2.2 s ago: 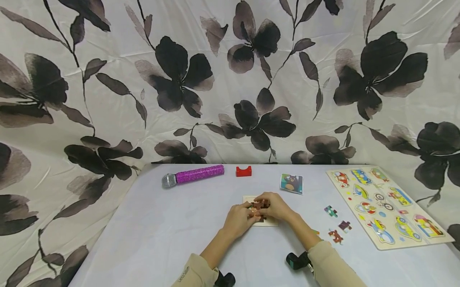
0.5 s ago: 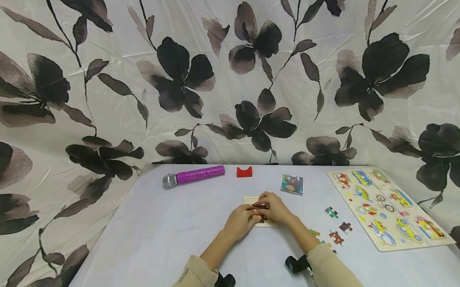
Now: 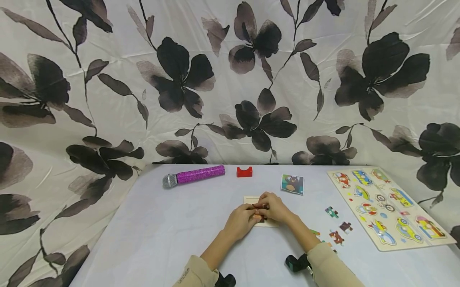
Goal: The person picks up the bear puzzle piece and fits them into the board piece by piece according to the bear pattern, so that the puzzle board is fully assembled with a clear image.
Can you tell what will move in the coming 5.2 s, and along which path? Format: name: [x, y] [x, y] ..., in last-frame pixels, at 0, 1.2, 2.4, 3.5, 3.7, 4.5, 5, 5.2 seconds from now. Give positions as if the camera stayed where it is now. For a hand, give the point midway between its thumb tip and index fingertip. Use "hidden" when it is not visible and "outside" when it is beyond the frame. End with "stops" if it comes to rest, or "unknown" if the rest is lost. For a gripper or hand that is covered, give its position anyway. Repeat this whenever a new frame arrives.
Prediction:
dark brown and teal puzzle piece: [262, 206] [263, 207] [267, 205] [270, 207] stops
right hand: [249, 208] [248, 207] [251, 203] [261, 207] stops

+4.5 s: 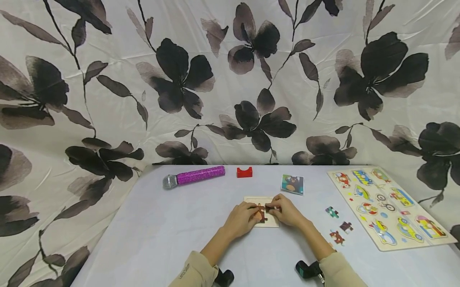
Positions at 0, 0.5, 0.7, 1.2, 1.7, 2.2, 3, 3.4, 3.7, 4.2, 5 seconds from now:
dark brown and teal puzzle piece: [270, 208] [272, 207] [272, 207] [282, 204] [285, 205] stops
right hand: [261, 207] [263, 206] [264, 206] [274, 202] [250, 209] stops

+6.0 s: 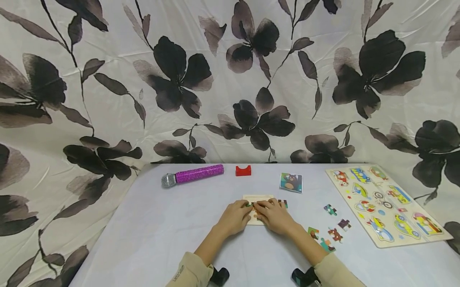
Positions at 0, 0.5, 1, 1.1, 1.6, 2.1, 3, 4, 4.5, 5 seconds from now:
brown puzzle piece with orange patch: hidden hidden [259, 207] [259, 207] [262, 205] [294, 197] stops
left hand: [245, 210] [244, 209] [244, 209] [245, 209] [247, 208] [251, 214] [255, 216] [247, 208] [244, 208] [243, 206]
right hand: [248, 208] [249, 209] [250, 209] [251, 208] [254, 200] [286, 195] [288, 203] [257, 218] [256, 212] [257, 216]

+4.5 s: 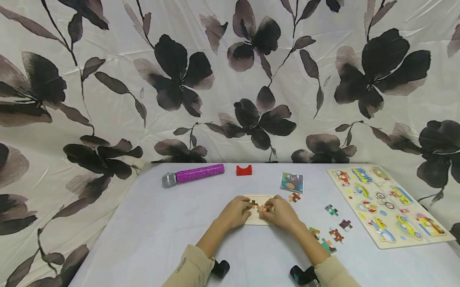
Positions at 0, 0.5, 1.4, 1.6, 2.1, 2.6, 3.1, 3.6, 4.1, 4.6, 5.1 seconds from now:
orange and brown puzzle piece: [262, 210] [262, 213] [266, 213] [267, 212] [265, 207] [278, 186] [288, 198] [292, 201] stops
teal and green puzzle piece: [331, 210] [331, 210] [331, 210] [331, 210] [331, 210] [331, 210] [331, 210] [331, 206] [312, 188] [291, 175] [284, 179]
right hand: [256, 212] [257, 216] [259, 208] [265, 200] [261, 202] [272, 181] [277, 193] [318, 205] [299, 186] [281, 174] [276, 178]

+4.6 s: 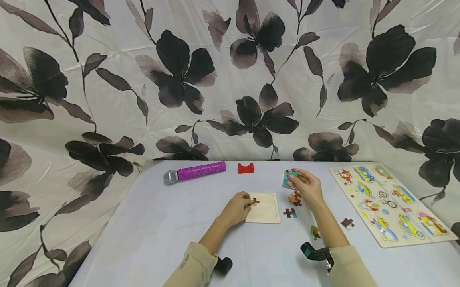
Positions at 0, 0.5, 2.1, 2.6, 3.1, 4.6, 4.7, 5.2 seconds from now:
teal and green puzzle piece: [293, 174] [286, 177] [272, 214] stops
purple and brown puzzle piece: [347, 223] [347, 223] [347, 223] [347, 223] [345, 224] [286, 171] [282, 172] [267, 195]
right hand: [283, 173] [278, 176] [292, 207] [340, 223] [337, 223] [280, 169] [277, 171] [260, 189]

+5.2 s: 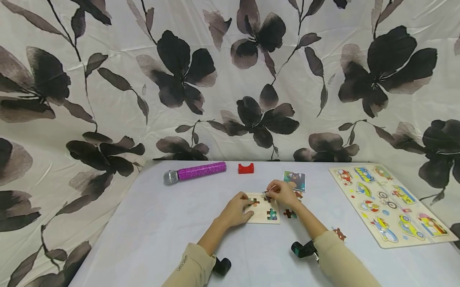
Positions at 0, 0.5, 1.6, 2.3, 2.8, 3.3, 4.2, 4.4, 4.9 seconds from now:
red-brown bear face puzzle piece: [339, 234] [339, 234] [339, 234] [340, 232] [318, 179] [297, 174] [261, 190] [259, 188] [263, 189]
left hand: [247, 205] [247, 205] [247, 205] [247, 205] [246, 206] [247, 205] [247, 191] [251, 188] [256, 189]
right hand: [260, 190] [258, 200] [298, 202] [333, 230] [308, 178] [290, 172] [255, 187] [255, 187] [262, 190]

